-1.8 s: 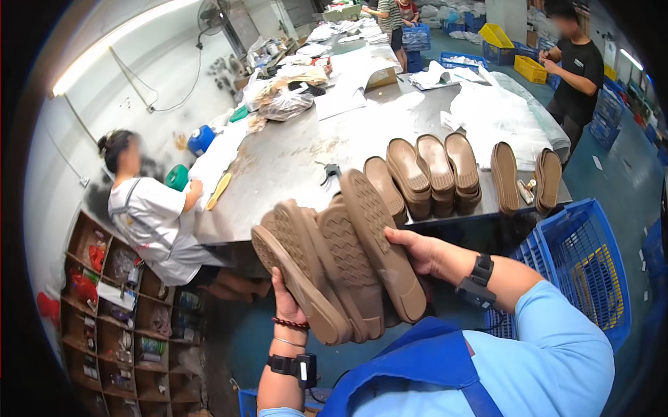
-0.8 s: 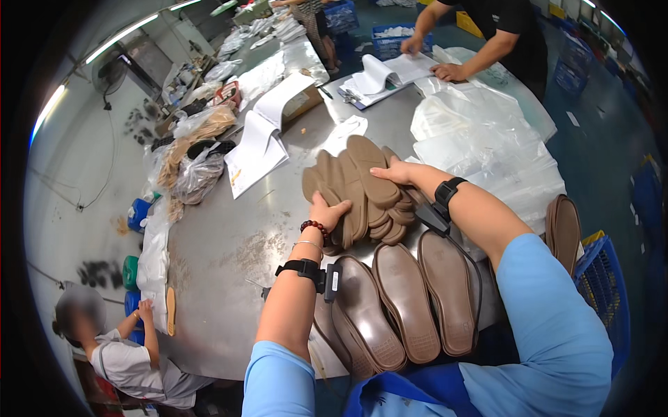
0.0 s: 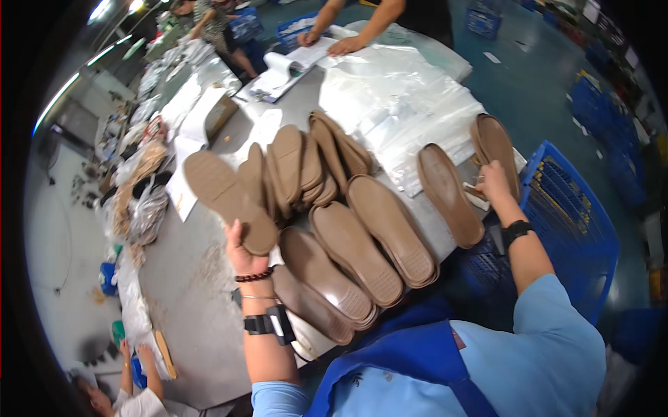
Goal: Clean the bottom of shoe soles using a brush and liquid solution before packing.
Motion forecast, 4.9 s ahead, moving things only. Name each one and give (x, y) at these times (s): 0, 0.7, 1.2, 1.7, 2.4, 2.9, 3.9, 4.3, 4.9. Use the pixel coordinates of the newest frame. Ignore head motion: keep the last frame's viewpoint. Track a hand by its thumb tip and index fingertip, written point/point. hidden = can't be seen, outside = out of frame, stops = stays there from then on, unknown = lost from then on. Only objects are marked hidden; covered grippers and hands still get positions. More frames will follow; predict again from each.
single brown shoe sole: (230, 200) (274, 296) (286, 300) (322, 286) (407, 187) (443, 189) hidden hidden hidden
small stack of brown shoe soles: (450, 195) (450, 195) (450, 195) (450, 195) (450, 195) (444, 200) (452, 184) (364, 239) (274, 353)
metal clip brush with white pad: (476, 195) (267, 313) (306, 316) (347, 302) (479, 186) stops
left hand: (236, 222)/(234, 206) (259, 312)/(263, 287) (279, 323)/(286, 300) (310, 308)/(325, 284) (423, 216)/(403, 190) (463, 202)/(442, 198) (448, 202)/(458, 198) (381, 255)/(395, 241) (269, 370)/(277, 340)
right hand: (479, 181)/(483, 176) (289, 299)/(275, 292) (322, 307)/(321, 290) (365, 289)/(363, 281) (477, 189)/(479, 179) (460, 198)/(458, 178) (498, 208)/(490, 196) (490, 205)/(483, 202) (398, 312)/(386, 313)

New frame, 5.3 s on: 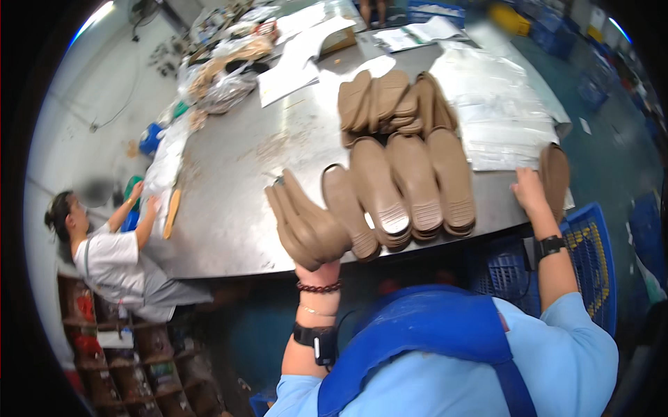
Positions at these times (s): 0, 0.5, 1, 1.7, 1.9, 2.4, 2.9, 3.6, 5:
small stack of brown shoe soles: (305, 221) (331, 206) (353, 197) (327, 215) (316, 212) (333, 211) (328, 221) (368, 188) hidden
metal clip brush with white pad: (519, 194) (516, 194) (405, 222) (509, 181) (510, 201) (518, 201) stops
batch of stacked brown shoe soles: (407, 190) (407, 190) (407, 190) (407, 190) (407, 190) (407, 190) (407, 190) (411, 178) (399, 165)
left hand: (284, 231)/(299, 208) (316, 208)/(330, 191) (340, 200)/(357, 182) (314, 216)/(330, 198) (316, 216)/(327, 205) (301, 216)/(328, 213) (306, 230)/(323, 222) (380, 197)/(362, 170) (506, 76)/(510, 92)
right hand: (511, 182)/(515, 169) (522, 194)/(529, 184) (426, 215)/(429, 211) (509, 174)/(511, 168) (512, 196)/(516, 190) (487, 181)/(494, 158) (363, 275)/(339, 239) (448, 244)/(446, 199) (554, 140)/(551, 132)

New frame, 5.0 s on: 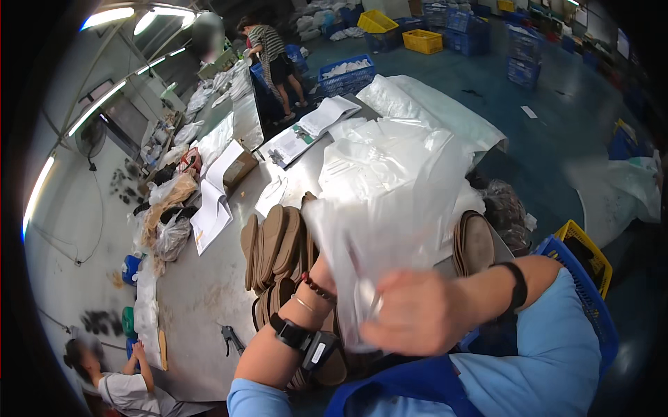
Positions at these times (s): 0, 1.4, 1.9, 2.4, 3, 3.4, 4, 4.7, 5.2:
clear plastic bag: (371, 250) (242, 392) outside outside outside outside (333, 400) (301, 284) (307, 287)
left hand: (335, 223)/(368, 216) (201, 408)/(185, 394) outside outside outside (198, 410)/(194, 410) outside (274, 331)/(274, 324) (283, 349)/(285, 341)
right hand: (394, 307)/(385, 302) (303, 412)/(307, 401) outside outside (388, 320)/(400, 295) outside (423, 371)/(424, 362) (363, 266)/(366, 265) (382, 289)/(375, 290)

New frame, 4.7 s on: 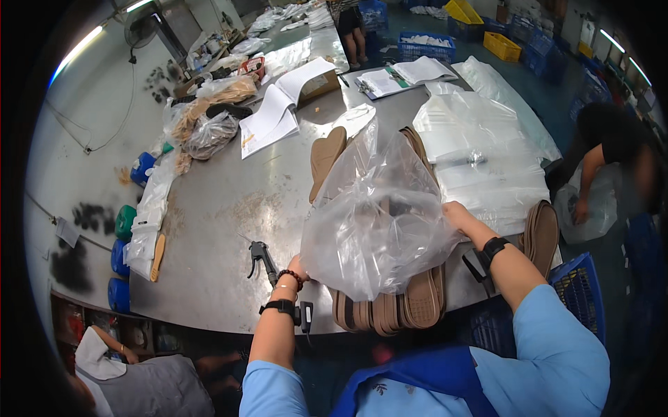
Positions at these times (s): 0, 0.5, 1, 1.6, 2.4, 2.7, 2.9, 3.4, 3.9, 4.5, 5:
batch of stacked brown shoe soles: (388, 287) (388, 287) (388, 287) (388, 287) (388, 287) (388, 287) (412, 291) (405, 291) (398, 282) stops
clear plastic bag: (376, 214) (388, 218) (387, 237) (395, 258) (387, 247) (387, 256) (401, 278) (397, 273) (396, 269) (414, 262) (398, 277)
left hand: (321, 255)/(322, 248) (333, 277)/(336, 269) (317, 280)/(324, 277) (345, 301)/(352, 302) (331, 266)/(335, 261) (338, 279)/(342, 275) (336, 297)/(341, 294) (318, 276)/(316, 272) (321, 255)/(319, 258) (361, 309)/(348, 297) outside
right hand: (446, 217)/(446, 218) (463, 245)/(453, 244) (486, 271)/(474, 265) (478, 286)/(468, 286) (453, 217)/(450, 220) (441, 224)/(441, 228) (452, 231)/(451, 231) (421, 204)/(419, 201) (422, 211)/(422, 207) (480, 236)/(474, 231) (500, 166)/(500, 156)

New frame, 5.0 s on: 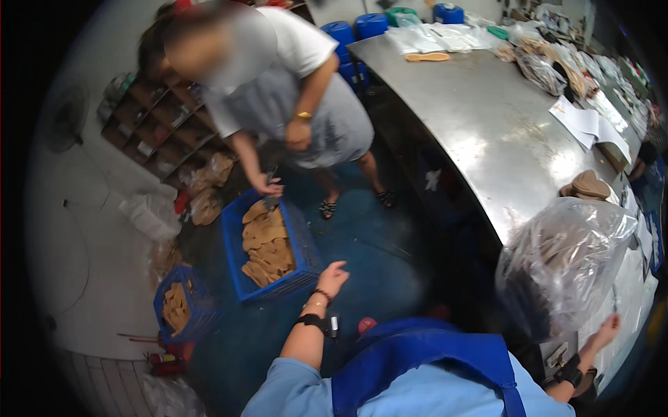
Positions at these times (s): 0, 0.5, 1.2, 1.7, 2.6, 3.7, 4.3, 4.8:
blue plastic crate of tan soles: (269, 245) (269, 245) (269, 245) (270, 241) (281, 232) (314, 222) (375, 213) (375, 213)
left hand: (349, 275)/(347, 264) (283, 374)/(280, 370) (320, 415)/(320, 415) outside (342, 411)/(336, 408) (295, 278)/(296, 270) (312, 276)/(319, 269) (339, 293)/(344, 293)
right hand: (611, 318)/(615, 316) (373, 275)/(366, 262) (292, 295)/(293, 293) (284, 299)/(285, 294) (299, 289)/(299, 280) (349, 248)/(350, 246) (382, 261)/(390, 257) (366, 376)/(367, 376)

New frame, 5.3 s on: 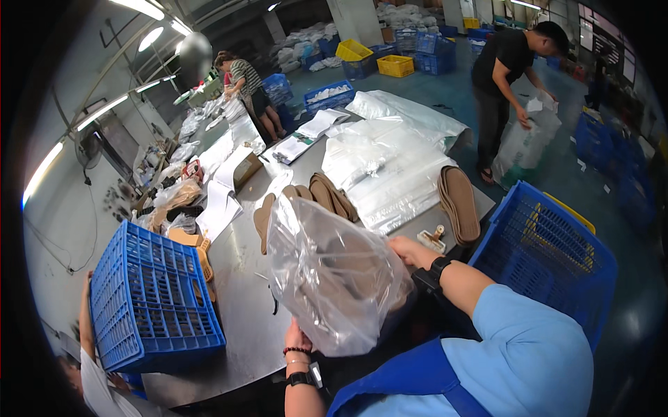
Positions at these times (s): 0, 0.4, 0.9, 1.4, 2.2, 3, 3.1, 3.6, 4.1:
batch of stacked brown shoe soles: (350, 279) (345, 289) (343, 298) (367, 301) (351, 270) (337, 274) (327, 273) (250, 247) (319, 286)
clear plastic bag: (339, 273) (332, 287) (324, 289) (355, 304) (344, 285) (342, 266) (328, 263) (282, 275) (320, 278)
left hand: (295, 315)/(305, 313) (261, 312)/(273, 308) (171, 346)/(164, 335) (101, 260)/(121, 249) (317, 276)/(328, 265) (275, 335)/(273, 334) (290, 409)/(292, 400) (123, 247)/(137, 225) (359, 242)/(371, 244)
right hand: (380, 240)/(381, 248) (379, 253)/(381, 252) (377, 243)/(369, 248) (392, 248)/(381, 252) (354, 325)/(357, 314) (406, 174)/(408, 175) (407, 173)/(400, 170) (335, 153)/(326, 136) (358, 220)/(351, 203)

